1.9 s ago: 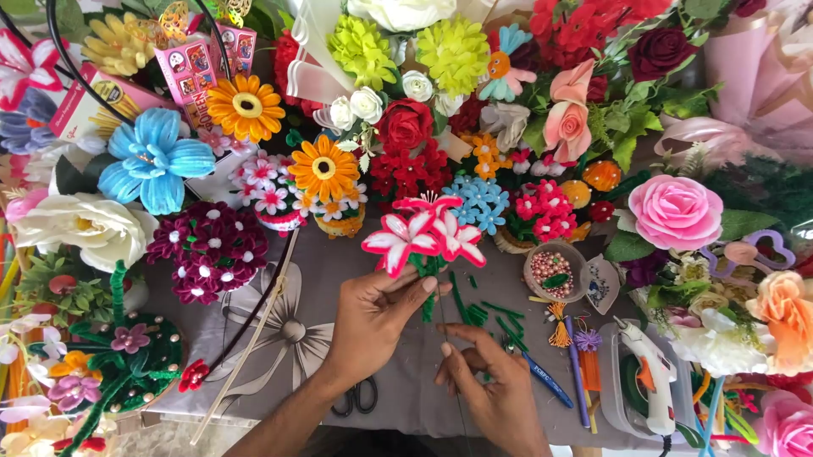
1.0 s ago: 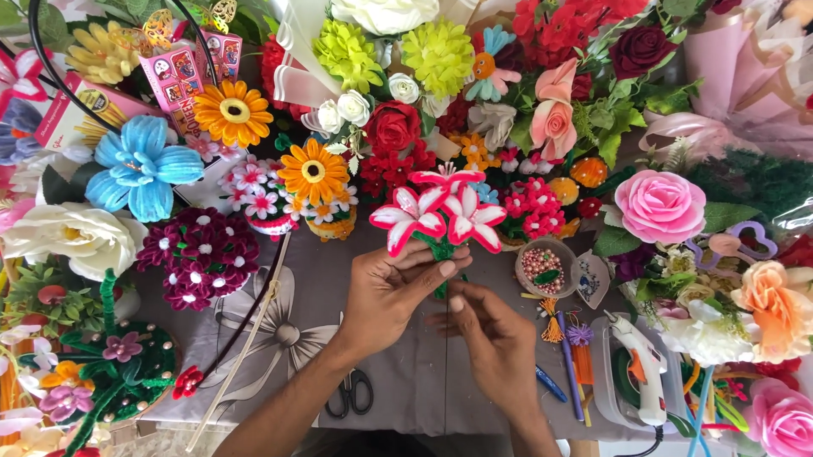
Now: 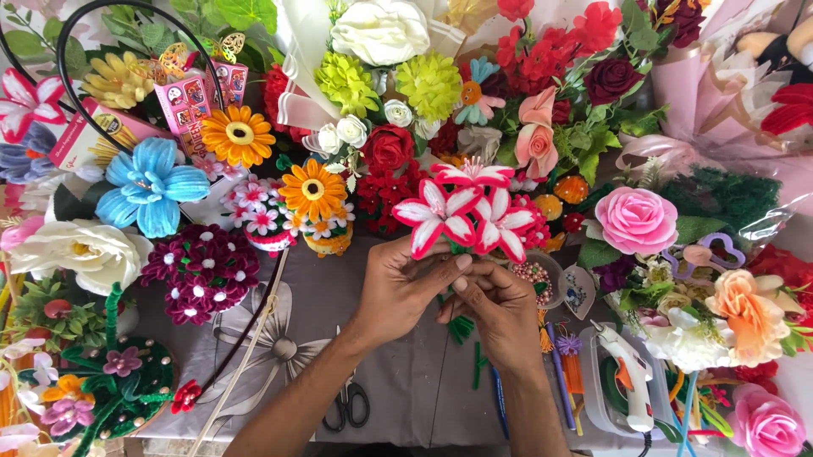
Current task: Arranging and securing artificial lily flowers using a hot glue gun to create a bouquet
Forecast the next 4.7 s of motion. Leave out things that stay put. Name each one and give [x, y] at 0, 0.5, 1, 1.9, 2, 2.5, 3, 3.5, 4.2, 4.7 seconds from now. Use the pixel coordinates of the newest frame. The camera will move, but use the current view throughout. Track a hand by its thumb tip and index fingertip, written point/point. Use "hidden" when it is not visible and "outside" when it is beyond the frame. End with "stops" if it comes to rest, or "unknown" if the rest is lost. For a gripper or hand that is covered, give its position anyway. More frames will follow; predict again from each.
bunch of pink-and-white pipe-cleaner lilies: [462, 225] [461, 217] [460, 216] [455, 220] [455, 220] [453, 216] [442, 217] [446, 222] [447, 228] [442, 227]
thin dark floral wire: [442, 368] [442, 372] [440, 373] [452, 364] [451, 364] [459, 365] [479, 387] [485, 364] [479, 344] [477, 343]
left hand: [474, 266]/[475, 253] [467, 256]/[478, 259] [464, 269]/[464, 248] [460, 260]/[466, 255] [460, 259]/[465, 256] [460, 257]/[465, 242] [449, 256]/[453, 245] [454, 258]/[455, 253] [450, 261]/[436, 280] [445, 258]/[426, 279]
right hand: [457, 281]/[450, 273] [457, 276]/[453, 269] [455, 278]/[451, 272] [459, 290]/[453, 281] [458, 291]/[453, 281] [460, 300]/[464, 276] [471, 332]/[463, 321] [477, 301]/[472, 291] [469, 292]/[462, 274] [464, 294]/[458, 274]

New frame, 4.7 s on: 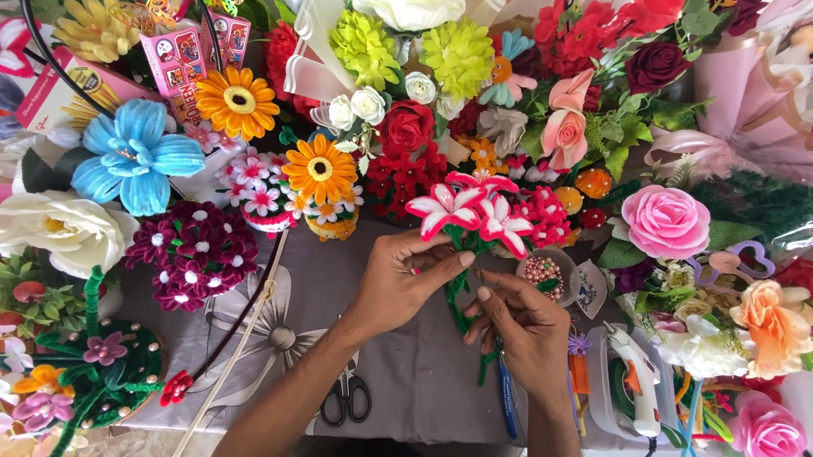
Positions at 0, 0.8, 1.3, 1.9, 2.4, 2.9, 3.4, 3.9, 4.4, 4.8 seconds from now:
bunch of pink-and-white pipe-cleaner lilies: [467, 222] [470, 229] [475, 228] [477, 231] [480, 232] [483, 232] [482, 234] [482, 235] [491, 241] [479, 229]
thin dark floral wire: [497, 349] [503, 354] [504, 357] [504, 359] [505, 361] [506, 363] [505, 368] hidden hidden hidden
left hand: [470, 258]/[447, 279] [470, 254]/[478, 243] [476, 252]/[486, 233] [477, 255]/[483, 244] [480, 256]/[485, 240] [482, 252]/[488, 248] [482, 247]/[468, 277] [478, 249]/[445, 281] [491, 260]/[496, 266] [482, 250]/[487, 240]
right hand: [485, 295]/[478, 273] [486, 300]/[478, 280] [487, 301]/[478, 282] [485, 301]/[475, 284] [486, 303]/[477, 285] [487, 304]/[476, 287] [488, 308]/[476, 291] [494, 308]/[479, 292] [488, 303]/[479, 295] [486, 307]/[476, 296]

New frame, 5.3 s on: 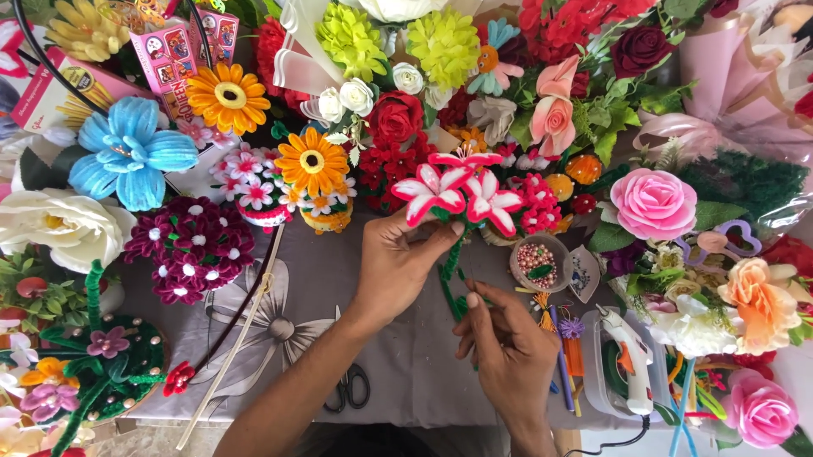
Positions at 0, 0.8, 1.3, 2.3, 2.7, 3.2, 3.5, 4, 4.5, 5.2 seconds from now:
bunch of pink-and-white pipe-cleaner lilies: [456, 207] [473, 208] [478, 214] [479, 210] [477, 208] [478, 213] [483, 215] [482, 212] [485, 214] [493, 213]
thin dark floral wire: [480, 353] [476, 355] [477, 354] [469, 353] [464, 354] [460, 353] [460, 356] [455, 357] [456, 357] [441, 347]
left hand: [460, 229]/[462, 225] [473, 246]/[469, 252] [478, 256]/[483, 235] [479, 253]/[475, 241] [479, 252]/[476, 240] [477, 257]/[479, 236] [483, 259]/[486, 243] [483, 264]/[486, 245] stops
right hand: [473, 302]/[466, 288] [474, 287]/[476, 282] [475, 277]/[475, 286] [470, 277]/[476, 286] [476, 283]/[463, 267] [472, 284]/[455, 278] [473, 284]/[453, 281] [473, 283]/[454, 283] [470, 284]/[453, 289] [478, 287]/[467, 283]

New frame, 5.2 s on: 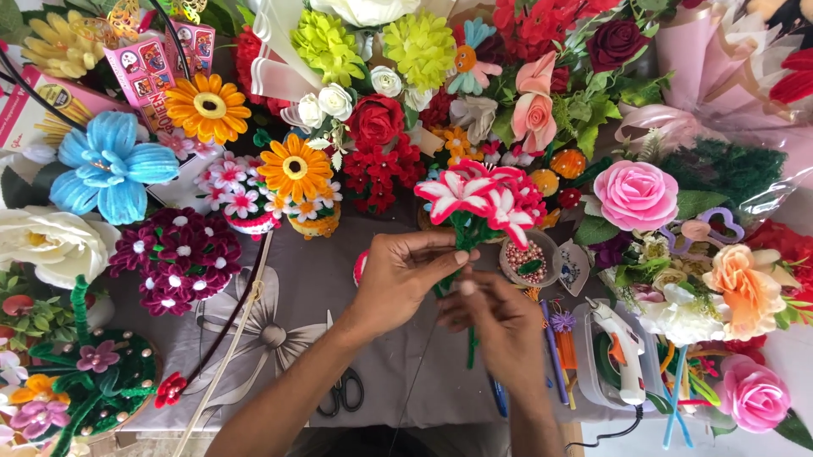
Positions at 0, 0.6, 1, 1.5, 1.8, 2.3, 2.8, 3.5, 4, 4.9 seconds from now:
bunch of pink-and-white pipe-cleaner lilies: [474, 211] [494, 243] [495, 250] [494, 248] [495, 245] [497, 243] [499, 246] [498, 249] [494, 249] [490, 253]
thin dark floral wire: [428, 347] [404, 356] [400, 358] [402, 361] [401, 363] [407, 366] [410, 368] [421, 374] [414, 372] [411, 373]
left hand: [466, 257]/[473, 247] [471, 289]/[478, 279] [470, 296]/[480, 281] [473, 291]/[475, 279] [475, 287]/[478, 275] [474, 286]/[481, 268] [481, 289]/[481, 267] [480, 295]/[491, 275] [478, 290]/[489, 283] [477, 299]/[492, 272]
right hand: [464, 285]/[453, 282] [552, 207]/[530, 168] [535, 240]/[505, 202] [523, 234]/[507, 209] [524, 235]/[509, 209] [532, 237]/[520, 205] [531, 244]/[526, 204] [528, 237]/[521, 206] [523, 243]/[519, 205] [515, 236]/[510, 204]

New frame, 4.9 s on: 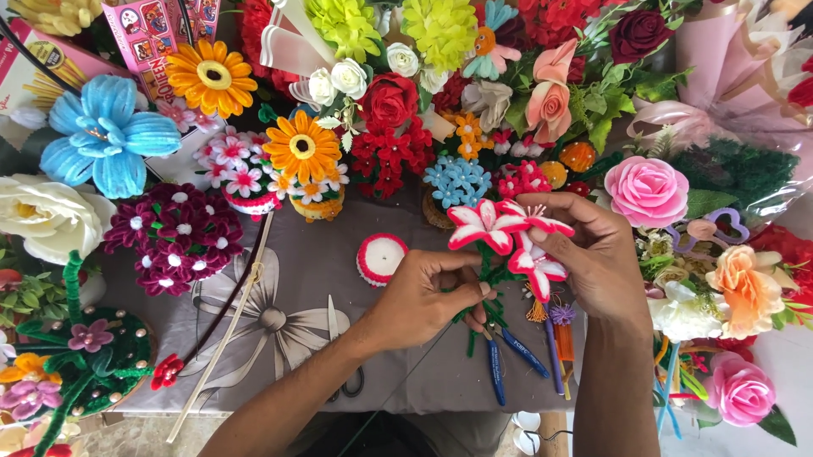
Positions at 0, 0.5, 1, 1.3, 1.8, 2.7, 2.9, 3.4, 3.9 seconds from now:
bunch of pink-and-white pipe-cleaner lilies: [504, 245] [505, 255] [509, 245] [510, 237] [482, 207] [476, 204] [479, 203] [474, 203] [472, 195]
thin dark floral wire: [419, 363] [425, 364] [433, 359] [434, 360] [451, 364] [477, 359] stops
left hand: [490, 292]/[505, 265] [487, 294]/[499, 285] [501, 291]/[508, 284] [504, 288]/[513, 264] [484, 257]/[493, 243] [481, 255]/[481, 264] [480, 263]/[495, 239] [479, 258]/[491, 236] [475, 252]/[485, 224]
right hand: [531, 229]/[527, 196] [526, 235]/[520, 206] [532, 226]/[523, 185] [571, 228]/[544, 173] [446, 315]/[481, 275] [472, 304]/[454, 293] [474, 304]/[453, 301] stops

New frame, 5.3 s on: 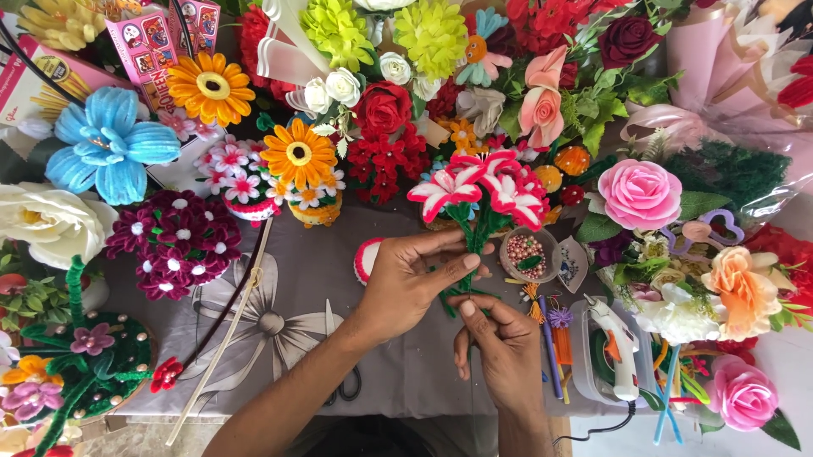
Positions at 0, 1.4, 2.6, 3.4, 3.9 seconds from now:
bunch of pink-and-white pipe-cleaner lilies: [476, 203] [484, 214] [514, 253] [503, 254] [504, 267]
thin dark floral wire: [470, 362] [439, 355] [378, 356] [372, 352] [371, 353]
left hand: [476, 263]/[487, 238] [471, 261]/[480, 249] [469, 289]/[482, 268] [465, 296]/[479, 273] [472, 299]/[481, 281]
right hand: [465, 306]/[445, 305] [497, 301]/[479, 292] [542, 265]/[538, 217] [532, 258]/[529, 211] [518, 254]/[514, 212]

